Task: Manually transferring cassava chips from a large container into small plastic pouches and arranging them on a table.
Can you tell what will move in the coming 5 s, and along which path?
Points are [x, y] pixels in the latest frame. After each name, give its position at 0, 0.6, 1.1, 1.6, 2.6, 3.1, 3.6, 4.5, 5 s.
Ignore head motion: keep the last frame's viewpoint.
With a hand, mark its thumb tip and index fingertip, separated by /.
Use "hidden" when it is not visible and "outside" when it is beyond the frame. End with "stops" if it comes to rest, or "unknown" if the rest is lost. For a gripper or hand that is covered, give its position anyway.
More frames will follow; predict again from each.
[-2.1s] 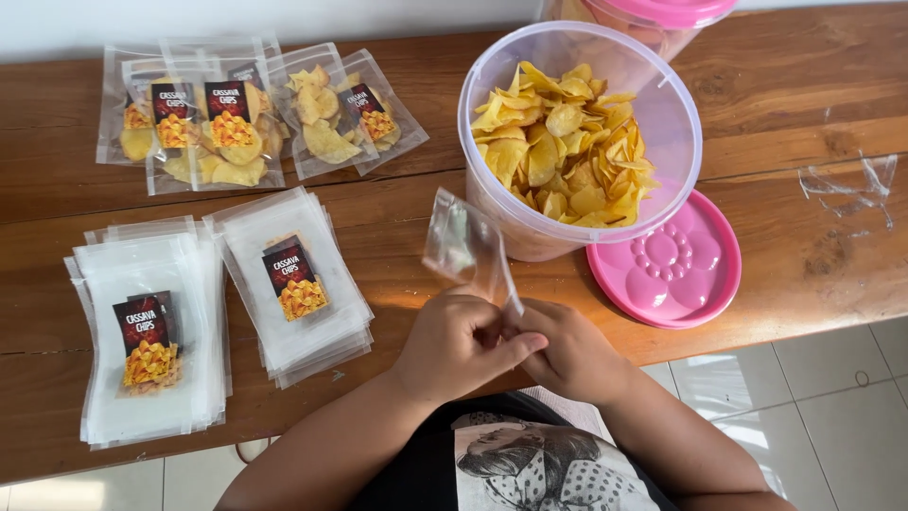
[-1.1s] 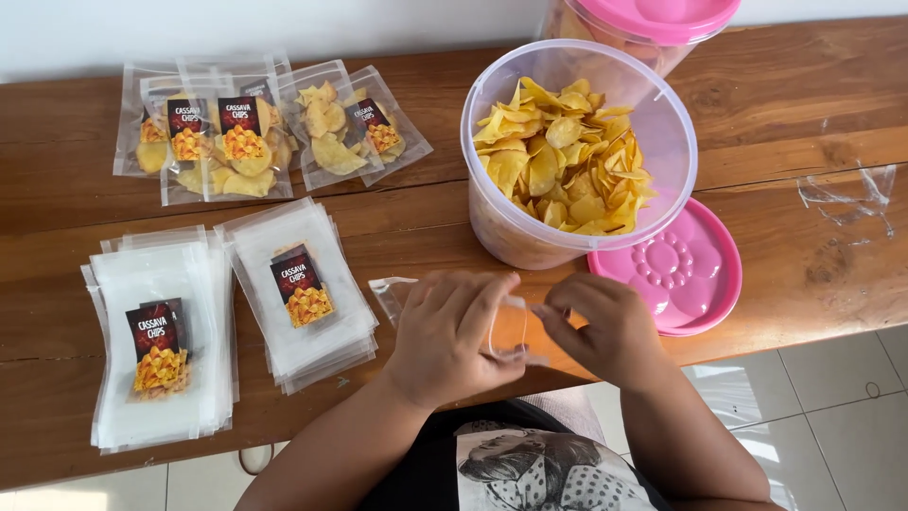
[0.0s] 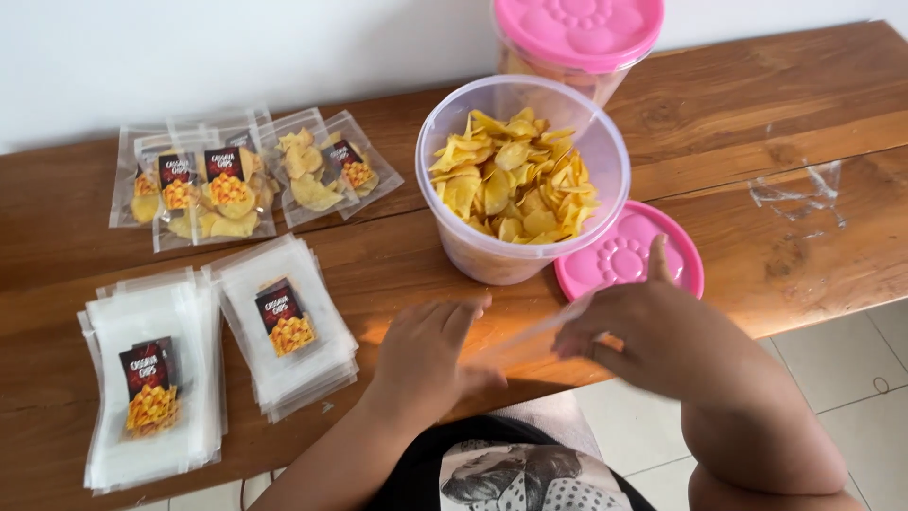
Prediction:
clear zip pouch: [504, 345] [504, 307] [488, 306] [485, 319] [467, 335] [467, 335] [472, 330] [478, 337] [480, 343]
pinch of cassava chips: hidden hidden hidden [545, 150] [476, 275] [468, 314] [471, 335] [475, 341] hidden
pinch of cassava chips: hidden hidden hidden hidden hidden hidden [536, 191] [490, 292] [489, 322]
left hand: [506, 381]/[484, 300] [528, 355]/[532, 268] [503, 355]/[521, 268] [497, 371]/[530, 274] [475, 365]/[515, 288] [470, 382]/[518, 313] [457, 376]/[518, 291] [460, 374]/[528, 297] [468, 392]/[530, 324]
right hand: [572, 346]/[564, 359] [558, 190]/[556, 178] [530, 200]/[501, 166] [538, 173]/[537, 146] [499, 253]/[495, 251] [480, 280]/[473, 285] [531, 184]/[517, 175] [514, 265]/[503, 277] [491, 303]/[485, 311]

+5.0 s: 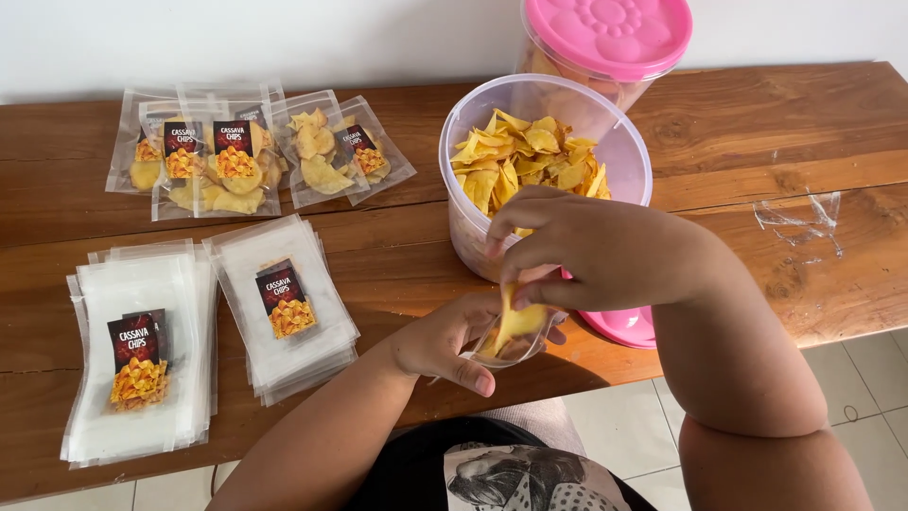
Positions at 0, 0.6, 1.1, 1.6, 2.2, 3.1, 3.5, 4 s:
clear zip pouch: [504, 341] [498, 343] [507, 335] [505, 334] [500, 333] [469, 337] [475, 343] [483, 336]
pinch of cassava chips: [514, 319] [499, 339] [507, 331] [507, 326] [502, 323] hidden hidden hidden
pinch of cassava chips: hidden hidden hidden [557, 219] [574, 184] [487, 321] stops
left hand: [490, 389]/[553, 325] [494, 386]/[522, 348] [493, 376]/[552, 304] [494, 363]/[549, 298] [488, 356]/[542, 293] [474, 361]/[513, 317] [484, 364]/[532, 303] [459, 375]/[538, 299]
right hand: [517, 300]/[509, 308] [504, 317]/[485, 256] [556, 249]/[542, 206] [578, 233]/[544, 221] [547, 190]/[556, 169] [484, 305]/[495, 307] [492, 315]/[499, 291] [552, 248]/[548, 218]

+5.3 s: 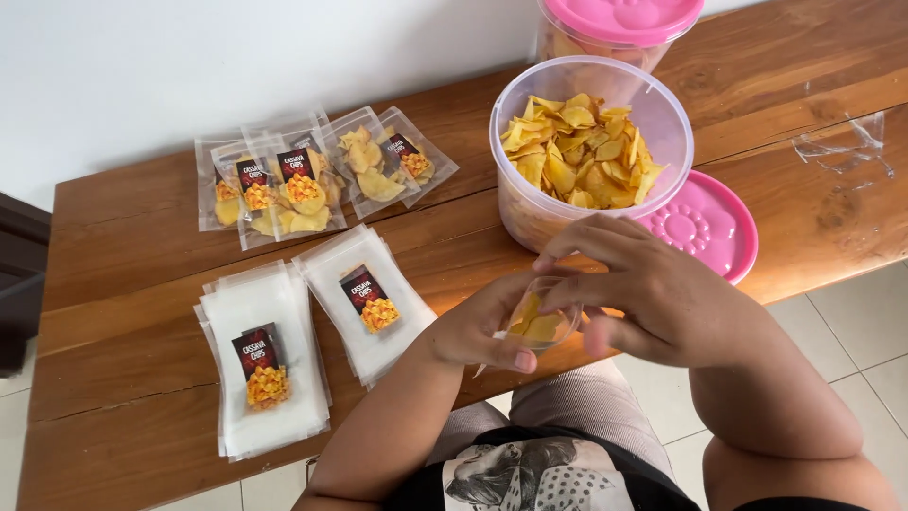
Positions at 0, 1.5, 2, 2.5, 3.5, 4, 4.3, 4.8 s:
clear zip pouch: [536, 318] [512, 265] [521, 271] [498, 288] [489, 265] [379, 231] [342, 155] [342, 145]
filled cassava chips pouch: [255, 194] [255, 194] [255, 194] [255, 194] [255, 194] [255, 194] [255, 194] [260, 213]
filled cassava chips pouch: [301, 183] [301, 183] [301, 183] [301, 183] [301, 183] [301, 183] [301, 183] [288, 148]
left hand: [535, 362]/[579, 302] [548, 275]/[513, 215] [549, 281]/[518, 241] [498, 244]/[497, 244] [510, 307]/[456, 215] [402, 275]/[326, 238] [347, 213]/[329, 203] [340, 184]/[312, 170]
right hand: [595, 338]/[537, 308] [525, 245]/[533, 236] [519, 305]/[509, 265] [513, 261]/[519, 255] [536, 218]/[539, 223] [404, 287]/[416, 222] [361, 187]/[381, 140] [360, 171]/[357, 147]

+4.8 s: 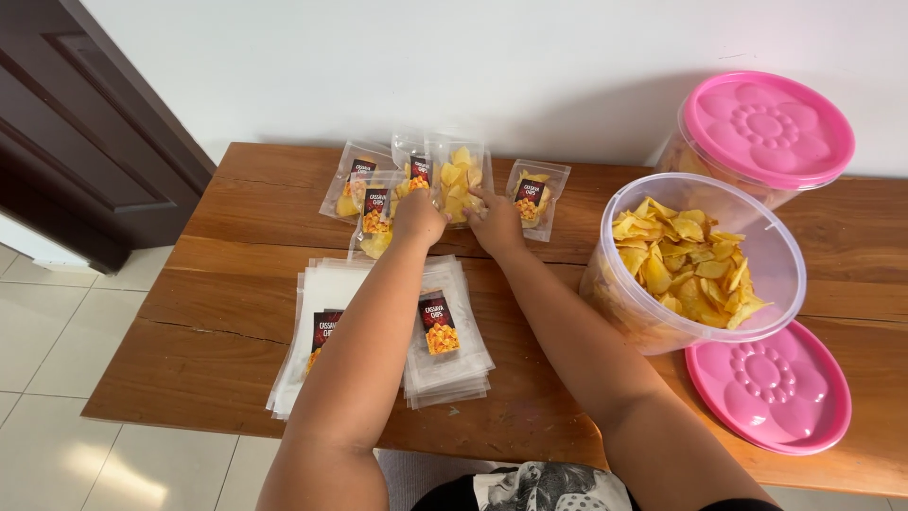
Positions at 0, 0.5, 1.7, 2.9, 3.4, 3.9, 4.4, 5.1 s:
clear zip pouch: [460, 185] [461, 220] stops
clear zip pouch with label: [438, 322] [436, 317] [481, 326] [552, 338] [552, 333] [557, 339] [539, 326] [587, 346]
left hand: [447, 216]/[428, 197] [447, 336]/[445, 312] [547, 368]/[463, 268] [612, 387]/[591, 406] [616, 403]/[592, 412] [610, 392]/[593, 413] [602, 380]/[571, 389] [636, 434]/[606, 363]
right hand: [465, 210]/[470, 190] [461, 306]/[474, 302] [537, 365]/[512, 331] [588, 406]/[602, 363] [586, 413]/[595, 373] [588, 416]/[594, 374] [594, 381]/[589, 387] [628, 382]/[661, 415]

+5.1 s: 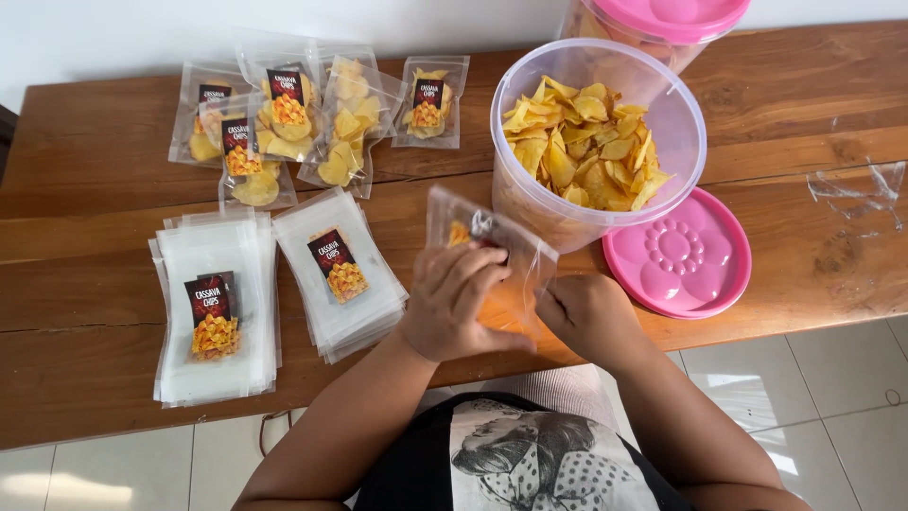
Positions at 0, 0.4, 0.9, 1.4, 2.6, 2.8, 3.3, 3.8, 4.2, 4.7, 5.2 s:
clear zip pouch with label: [490, 258] [475, 273] [487, 278] [545, 268] [574, 260] [579, 268] [558, 252] [555, 260] [544, 264] [540, 271] [532, 256]
left hand: [545, 339]/[508, 273] [533, 288]/[524, 223] [539, 288]/[542, 225] [492, 274]/[512, 224] [595, 303]/[609, 228] [593, 318]/[606, 227] [560, 305]/[586, 225] [565, 311]/[593, 227] [554, 305]/[591, 228] [550, 315]/[590, 236] [545, 301]/[572, 233]
right hand: [539, 287]/[573, 313] [557, 273]/[582, 274] [536, 295]/[543, 277] [582, 265]/[570, 256] [612, 312]/[590, 299] [592, 137]/[579, 127] [550, 125]/[524, 119] [604, 149]/[606, 127] [626, 102]/[631, 91] [568, 250]/[558, 243] [619, 132]/[619, 110]

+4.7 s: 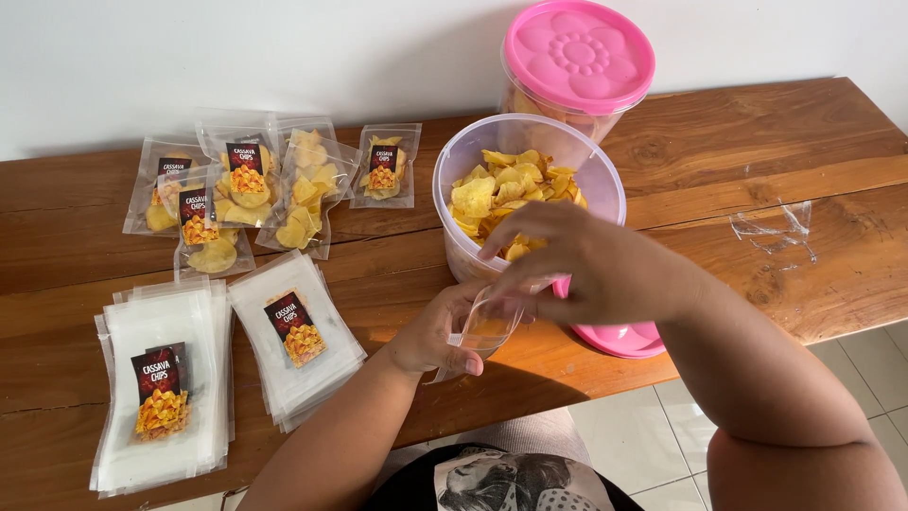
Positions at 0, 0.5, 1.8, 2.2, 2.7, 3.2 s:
clear zip pouch with label: [480, 329] [475, 313] [476, 341] [464, 364] stops
pinch of cassava chips: hidden [546, 187] [496, 298] [474, 339] [470, 350] [464, 362]
left hand: [490, 372]/[525, 293] [488, 357]/[512, 289] [466, 375]/[527, 311] [470, 360]/[522, 318] [475, 355]/[513, 313] [481, 390]/[526, 315]
right hand: [498, 311]/[489, 304] [546, 196]/[545, 177] [500, 294]/[489, 274] [471, 312]/[479, 315] [487, 342]/[477, 337] [478, 344]/[486, 339]

